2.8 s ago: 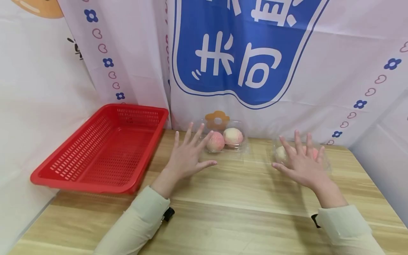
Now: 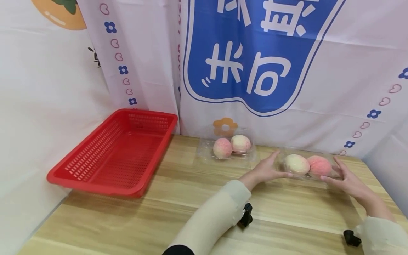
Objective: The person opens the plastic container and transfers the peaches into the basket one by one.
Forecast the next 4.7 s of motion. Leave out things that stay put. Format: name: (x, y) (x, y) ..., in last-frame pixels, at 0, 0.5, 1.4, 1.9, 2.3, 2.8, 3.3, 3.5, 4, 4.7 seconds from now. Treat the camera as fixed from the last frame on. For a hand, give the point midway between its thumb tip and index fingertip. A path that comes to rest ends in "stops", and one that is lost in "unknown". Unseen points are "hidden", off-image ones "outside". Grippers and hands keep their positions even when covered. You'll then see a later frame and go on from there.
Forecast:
clear plastic clamshell container: (308, 165) (308, 165) (309, 159) (305, 153) (298, 150) (281, 152) (263, 156) (259, 159) (248, 168) (238, 176)
pale yellow-pink peach: (296, 164) (296, 164) (296, 159) (290, 154) (283, 151) (266, 154) (248, 159) (244, 161) (234, 169) (224, 178)
deep pink peach: (319, 166) (318, 167) (319, 161) (317, 157) (311, 155) (293, 156) (275, 162) (271, 163) (261, 171) (251, 180)
left hand: (280, 161) (283, 163) (282, 157) (277, 148) (270, 146) (253, 148) (234, 154) (229, 157) (219, 164) (210, 173)
right hand: (322, 165) (322, 165) (322, 160) (320, 152) (313, 150) (296, 152) (277, 157) (273, 159) (264, 167) (256, 175)

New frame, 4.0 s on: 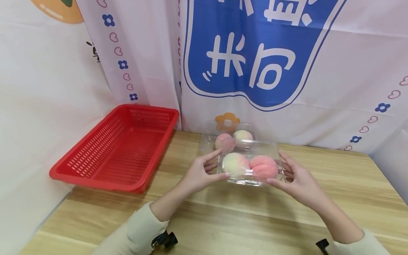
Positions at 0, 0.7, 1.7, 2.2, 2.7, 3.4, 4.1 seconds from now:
clear plastic clamshell container: (250, 164) (240, 173) (233, 179) (231, 181) stops
pale yellow-pink peach: (235, 166) (225, 175) (219, 181) (218, 182) (218, 181) (218, 181) (215, 182)
deep pink peach: (263, 169) (254, 177) (246, 183) stops
left hand: (220, 161) (211, 169) (206, 176) (205, 178) (204, 178) (202, 178) (195, 171)
right hand: (267, 164) (258, 172) (250, 178) (248, 181) (247, 181) (247, 179) (224, 170)

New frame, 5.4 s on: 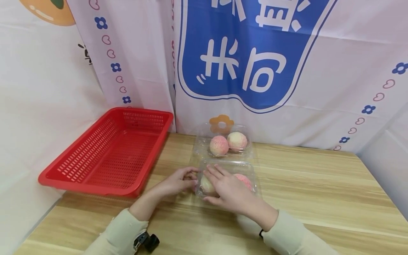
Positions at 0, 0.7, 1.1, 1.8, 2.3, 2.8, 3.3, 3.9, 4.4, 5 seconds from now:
right hand: (198, 185) (199, 185) (197, 185) (198, 183) (199, 187) (221, 182) (238, 185) (237, 189) (240, 189) (241, 186)

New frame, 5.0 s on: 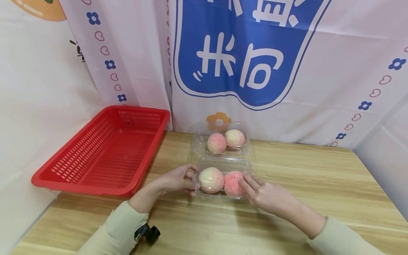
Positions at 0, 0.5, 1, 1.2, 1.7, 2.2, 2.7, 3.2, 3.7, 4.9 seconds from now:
right hand: (238, 185) (237, 186) (239, 185) (239, 184) (243, 179) (245, 170) (244, 161) (245, 153) (245, 147) (248, 142)

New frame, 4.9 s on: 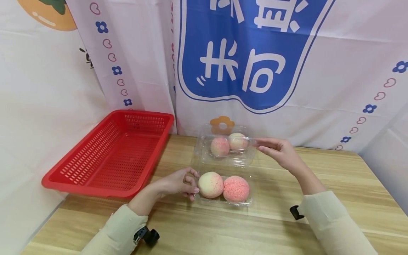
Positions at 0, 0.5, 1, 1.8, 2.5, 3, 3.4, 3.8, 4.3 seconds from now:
left hand: (194, 183) (194, 184) (194, 184) (194, 184) (193, 173) (204, 174) (207, 178) (208, 182) (210, 185)
right hand: (251, 145) (258, 154) (249, 168) (242, 172) stops

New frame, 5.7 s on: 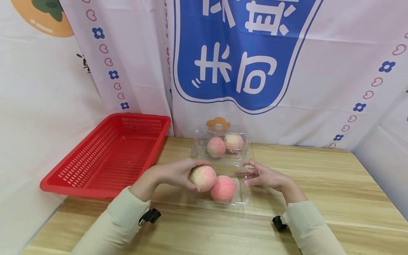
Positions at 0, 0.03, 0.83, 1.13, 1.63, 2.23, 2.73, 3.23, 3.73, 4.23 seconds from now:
pale yellow-pink peach: (203, 178) (203, 178) (174, 146) (156, 133) (143, 124) (141, 125) (142, 134) (143, 140) (143, 144) (144, 146)
left hand: (200, 179) (200, 178) (172, 147) (155, 134) (142, 123) (140, 124) (142, 132) (143, 139) (144, 142) (143, 144)

